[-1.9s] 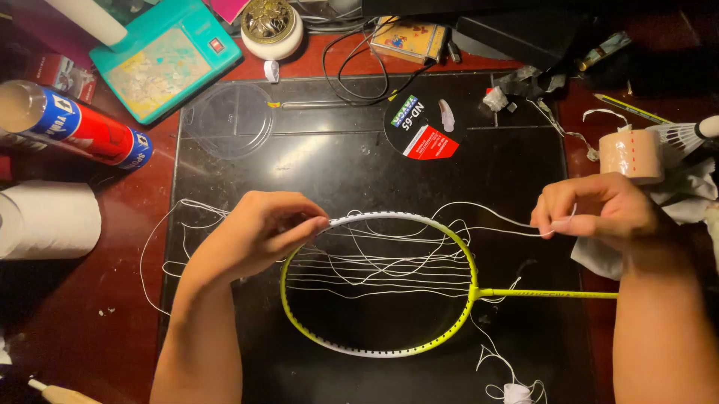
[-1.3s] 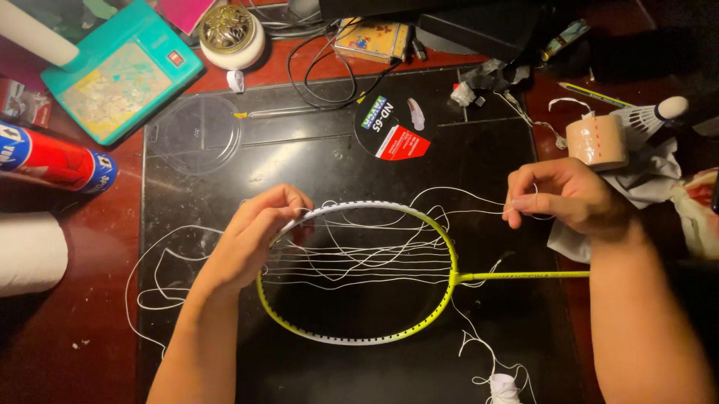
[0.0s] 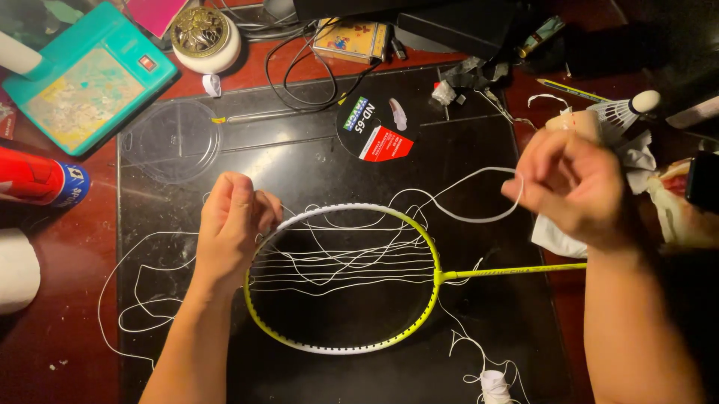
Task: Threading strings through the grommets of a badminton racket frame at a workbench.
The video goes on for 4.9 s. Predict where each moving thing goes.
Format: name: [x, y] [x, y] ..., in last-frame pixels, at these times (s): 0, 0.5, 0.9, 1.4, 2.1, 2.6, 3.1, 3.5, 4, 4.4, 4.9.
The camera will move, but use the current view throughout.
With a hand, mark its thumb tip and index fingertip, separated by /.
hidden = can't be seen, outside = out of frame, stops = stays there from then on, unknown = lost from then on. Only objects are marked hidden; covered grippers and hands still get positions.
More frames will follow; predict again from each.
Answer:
yellow and white badminton racket: [438, 276] [441, 273] [444, 277] [449, 285] [447, 289] [447, 289] [443, 280] [444, 287] [443, 283] stops
long white racket string: [344, 249] [345, 246] [343, 254] [342, 258] [341, 267] [335, 266] [339, 253] [342, 260] [341, 256] [331, 254] [337, 258]
left hand: [245, 180]/[255, 198] [261, 201]/[265, 187] [243, 195]/[245, 197] [152, 179]/[170, 187] [168, 162]/[177, 174] [309, 227]/[296, 225] [267, 188]/[256, 197] [269, 187]/[262, 203] [265, 187]/[265, 200] [256, 220]/[247, 216] [277, 247]/[278, 236]
right hand: [516, 189]/[544, 189] [425, 260]/[431, 257] [430, 265]/[439, 265] [435, 272]/[446, 269] [434, 279]/[442, 274] [433, 278]/[443, 272] [433, 271]/[440, 266] [432, 278]/[444, 274] [432, 270]/[435, 270] stops

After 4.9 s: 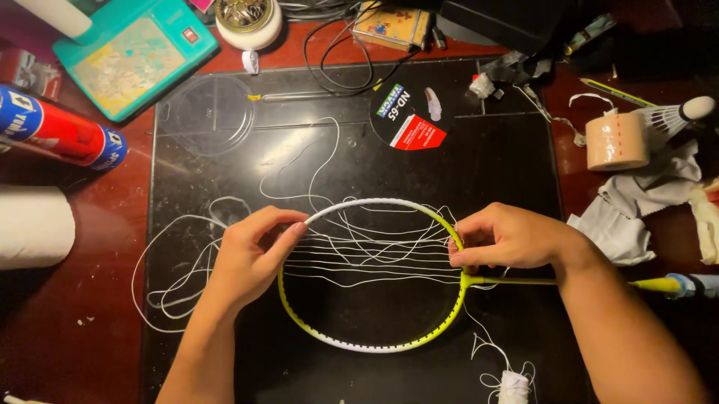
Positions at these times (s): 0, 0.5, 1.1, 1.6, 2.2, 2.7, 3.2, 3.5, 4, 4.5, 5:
long white racket string: [362, 247] [364, 246] [365, 249] [367, 249] [372, 247] [375, 248] [376, 250] [373, 249] [389, 248] stops
right hand: [458, 262]/[455, 262] [455, 253]/[448, 254] [471, 239]/[459, 240] [488, 241]/[491, 244] [483, 246]/[480, 250] [553, 216]/[573, 216] [586, 215]/[562, 192] [675, 147]/[657, 152] [511, 249]/[509, 242] [488, 231]/[488, 223] [503, 262]/[490, 245]

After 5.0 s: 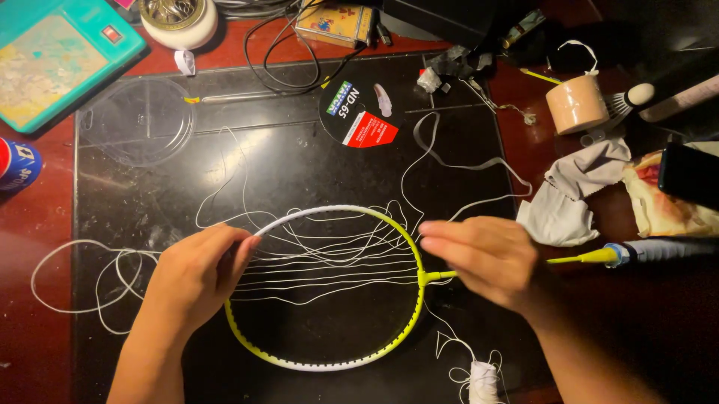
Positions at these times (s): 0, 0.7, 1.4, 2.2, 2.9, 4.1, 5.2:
right hand: [444, 253]/[430, 237] [560, 156]/[573, 134] [508, 177]/[510, 172] [424, 241]/[419, 228] [436, 249]/[422, 228] [427, 232]/[422, 222] [447, 223]/[448, 217]

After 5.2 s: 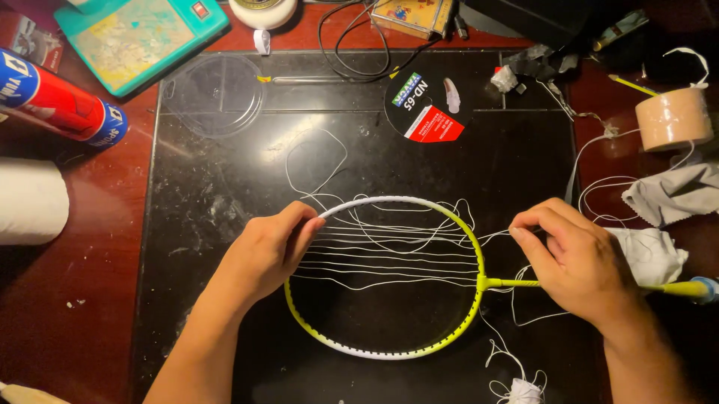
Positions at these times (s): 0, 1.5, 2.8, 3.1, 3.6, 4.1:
long white racket string: [399, 245] [410, 240] [405, 239] [407, 242] [409, 244] [413, 246]
right hand: [517, 233]/[520, 226] [541, 220]/[555, 186] [640, 219]/[633, 228] [492, 247]/[500, 227] [538, 222]/[540, 213] [559, 228]/[556, 216]

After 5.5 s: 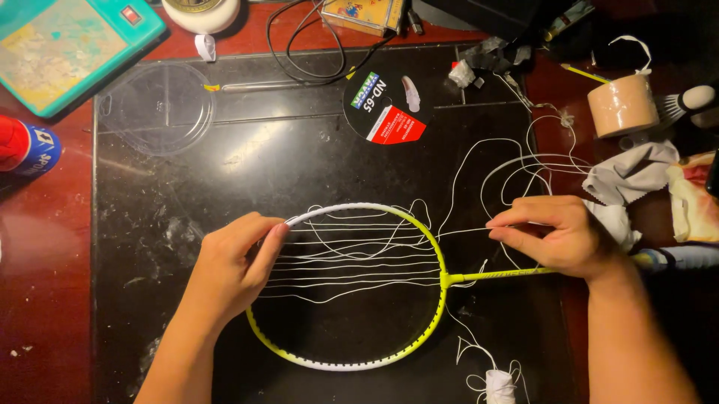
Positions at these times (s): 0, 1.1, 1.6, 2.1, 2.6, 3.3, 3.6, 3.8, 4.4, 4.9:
yellow and white badminton racket: [445, 279] [445, 297] [444, 293] [446, 290] [448, 294] stops
long white racket string: [380, 247] [375, 269] stops
left hand: [285, 228]/[286, 226] [307, 230]/[298, 234] [306, 223]/[299, 222] [305, 228]/[301, 229] [304, 224]/[302, 221] [308, 229]/[302, 220] [306, 228]/[300, 219] [307, 231]/[301, 220] [314, 234]/[310, 232] [316, 236]/[311, 233]
right hand: [496, 235]/[498, 228] [418, 233]/[418, 225] [425, 233]/[413, 221] [428, 230]/[419, 223] [435, 220]/[427, 203] [402, 228]/[404, 223] [404, 226]/[406, 223] [406, 221]/[408, 220] [396, 203]/[390, 163] [396, 236]/[384, 222]

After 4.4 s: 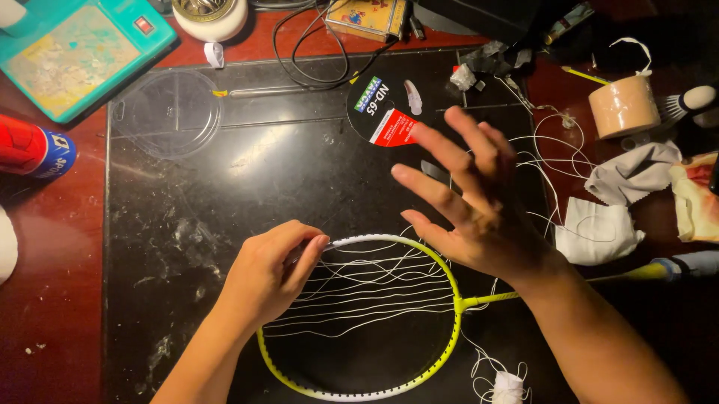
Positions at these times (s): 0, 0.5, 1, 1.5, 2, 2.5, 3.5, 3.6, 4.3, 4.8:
long white racket string: [386, 275] [389, 277] [388, 275] [380, 285] [373, 290] [375, 290] [380, 284] stops
left hand: [324, 243]/[319, 241] [325, 244]/[321, 242] [325, 245]/[320, 242] [324, 246]/[317, 253] [310, 235]/[315, 254] [312, 233]/[316, 236] [320, 252]/[310, 219] [323, 252]/[312, 220] [327, 245]/[318, 223] [310, 265]/[314, 268]
right hand: [406, 212]/[401, 173] [405, 244]/[394, 231] [423, 236]/[405, 222] [400, 254]/[399, 244] [395, 257]/[394, 249] [406, 252]/[393, 248] [407, 248]/[397, 246] [408, 248]/[399, 245] [410, 248]/[402, 242] [432, 236]/[424, 230]

